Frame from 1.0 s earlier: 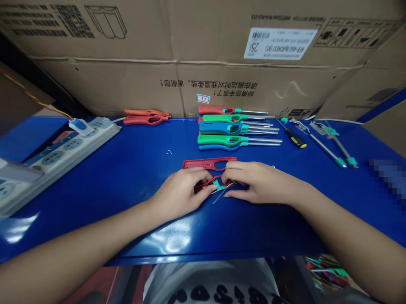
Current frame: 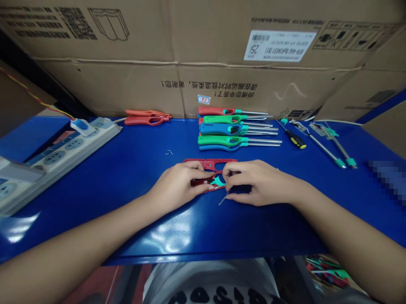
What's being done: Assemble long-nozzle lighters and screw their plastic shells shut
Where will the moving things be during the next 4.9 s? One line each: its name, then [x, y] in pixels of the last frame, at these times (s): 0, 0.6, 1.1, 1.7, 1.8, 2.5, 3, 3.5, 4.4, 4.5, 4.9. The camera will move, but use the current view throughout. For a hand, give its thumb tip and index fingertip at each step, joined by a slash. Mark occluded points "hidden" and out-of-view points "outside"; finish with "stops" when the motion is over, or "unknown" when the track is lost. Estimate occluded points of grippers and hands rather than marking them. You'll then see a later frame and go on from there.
red long-nozzle lighter body: [216, 182] [221, 183] [227, 184] [228, 183] [229, 185] [222, 188] [222, 188] [222, 187] [223, 180] stops
small translucent gas tank: [318, 130] [318, 130] [322, 122] [327, 131] [328, 132] [208, 165] [211, 177] stops
left hand: [211, 186]/[216, 177] [217, 193]/[221, 178] [215, 194]/[226, 184] [200, 195]/[227, 184] [201, 194]/[229, 184] [215, 170]/[220, 166] [216, 182]/[222, 175] [217, 180]/[220, 178] [221, 181]/[217, 179] [220, 181]/[216, 179] [218, 182]/[215, 178]
right hand: [229, 197]/[230, 195] [232, 189]/[232, 189] [320, 128]/[317, 122] [317, 136]/[322, 137] [318, 137]/[326, 137] [220, 174]/[219, 171] [229, 180]/[224, 177] [232, 188]/[231, 189] [228, 180]/[229, 177] [230, 179]/[227, 176] [226, 176]/[226, 177]

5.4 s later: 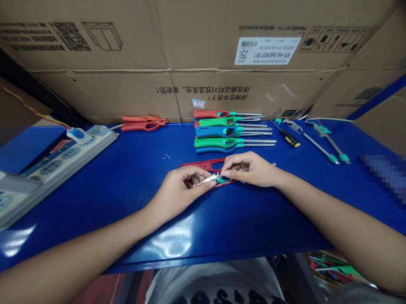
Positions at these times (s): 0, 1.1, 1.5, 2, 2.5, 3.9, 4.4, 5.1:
red long-nozzle lighter body: [221, 181] [220, 180] [220, 180] [220, 181] [219, 182] [219, 182] [218, 181] [213, 185]
small translucent gas tank: [205, 181] [205, 181] [205, 181] [206, 181] [208, 183] [208, 180] [201, 188] [201, 188]
left hand: [215, 183]/[212, 181] [215, 184]/[212, 181] [216, 184]/[213, 181] [216, 184]/[213, 183] [217, 186]/[214, 186] [216, 181]/[214, 181] [206, 190]/[206, 191] [206, 191]/[207, 191]
right hand: [222, 176]/[223, 177] [221, 176]/[222, 178] [219, 175]/[220, 178] [217, 178]/[220, 180] [216, 181]/[220, 183] [213, 174]/[222, 177] [220, 158]/[221, 167] [219, 189]/[209, 185]

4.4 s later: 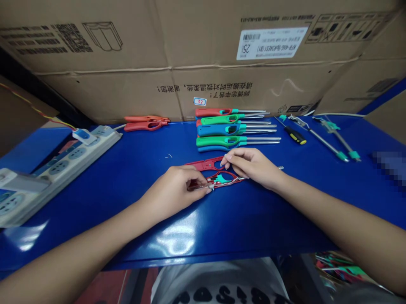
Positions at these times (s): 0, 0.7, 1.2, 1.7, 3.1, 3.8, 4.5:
red long-nozzle lighter body: [220, 180] [216, 184] [214, 186] [215, 185] [220, 181] stops
left hand: [208, 189]/[208, 190] [209, 190]/[209, 190] [208, 189]/[208, 192] [209, 190]/[207, 193] [213, 194]/[221, 192] stops
right hand: [222, 157]/[223, 166] [221, 188]/[211, 184] [224, 188]/[211, 188] [224, 189]/[211, 190] [233, 180]/[229, 182] [234, 178]/[235, 179] [238, 179]/[237, 178]

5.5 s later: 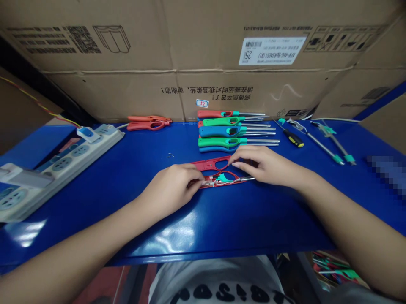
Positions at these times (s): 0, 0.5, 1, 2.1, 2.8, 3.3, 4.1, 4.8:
red long-nozzle lighter body: [220, 180] [221, 180] [222, 182] [220, 182] [220, 174] [222, 170] [226, 163] [223, 167]
red plastic shell half: [210, 164] [212, 158] [216, 174] [216, 179] [217, 171] [218, 167] [223, 162] [220, 166]
left hand: [201, 182]/[205, 185] [200, 168]/[205, 153] [206, 181]/[211, 172] [204, 188]/[207, 180] [209, 178]/[208, 172] [213, 179]/[210, 168] [207, 174]/[210, 164] [211, 178]/[211, 168]
right hand: [236, 166]/[230, 167] [231, 160]/[233, 158] [231, 169]/[225, 165] [229, 187]/[222, 175] [232, 177]/[232, 174] [237, 171]/[234, 168] [243, 165]/[239, 161] [239, 168]/[238, 166]

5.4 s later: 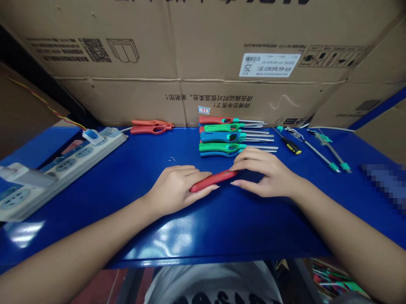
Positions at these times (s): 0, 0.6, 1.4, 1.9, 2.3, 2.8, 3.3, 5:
red long-nozzle lighter body: [218, 178] [218, 176] [218, 177] [216, 174] [214, 171] [216, 179] [214, 181] [235, 187]
red plastic shell half: [213, 178] [214, 176] [215, 176] [212, 174] [210, 172] [212, 179] [209, 181] [227, 187]
left hand: [216, 190]/[214, 177] [214, 186]/[213, 175] [210, 183]/[211, 178] [205, 181]/[201, 180] [203, 178]/[200, 178] [210, 185]/[209, 184] [212, 187]/[208, 189] [209, 193]/[216, 183]
right hand: [235, 182]/[231, 174] [236, 176]/[232, 171] [230, 178]/[231, 176] [237, 174]/[236, 162] [243, 167]/[241, 165] [233, 180]/[228, 177] [231, 181]/[228, 178] [285, 144]/[290, 141]

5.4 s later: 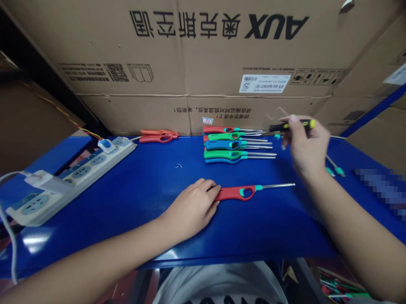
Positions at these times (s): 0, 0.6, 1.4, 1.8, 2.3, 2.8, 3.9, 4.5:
black and yellow screwdriver: [289, 127] [201, 160] [245, 148] [248, 150] [249, 151] [253, 152] [256, 167] [242, 170]
small metal screw: hidden [178, 166] [207, 163] [208, 166] [209, 168] [215, 173] [228, 203] [229, 206]
left hand: [216, 201]/[222, 192] [217, 208]/[233, 196] [208, 164]/[217, 166] [206, 168]/[214, 169] [208, 168]/[214, 170] [216, 171]/[217, 172] [231, 206]/[230, 208] [231, 210]/[231, 213]
right hand: [253, 150]/[253, 144] [202, 160]/[199, 158] [256, 133]/[249, 143] [256, 136]/[248, 146] [256, 136]/[249, 147] [260, 135]/[254, 148] [254, 151]/[245, 163] [234, 180]/[228, 148]

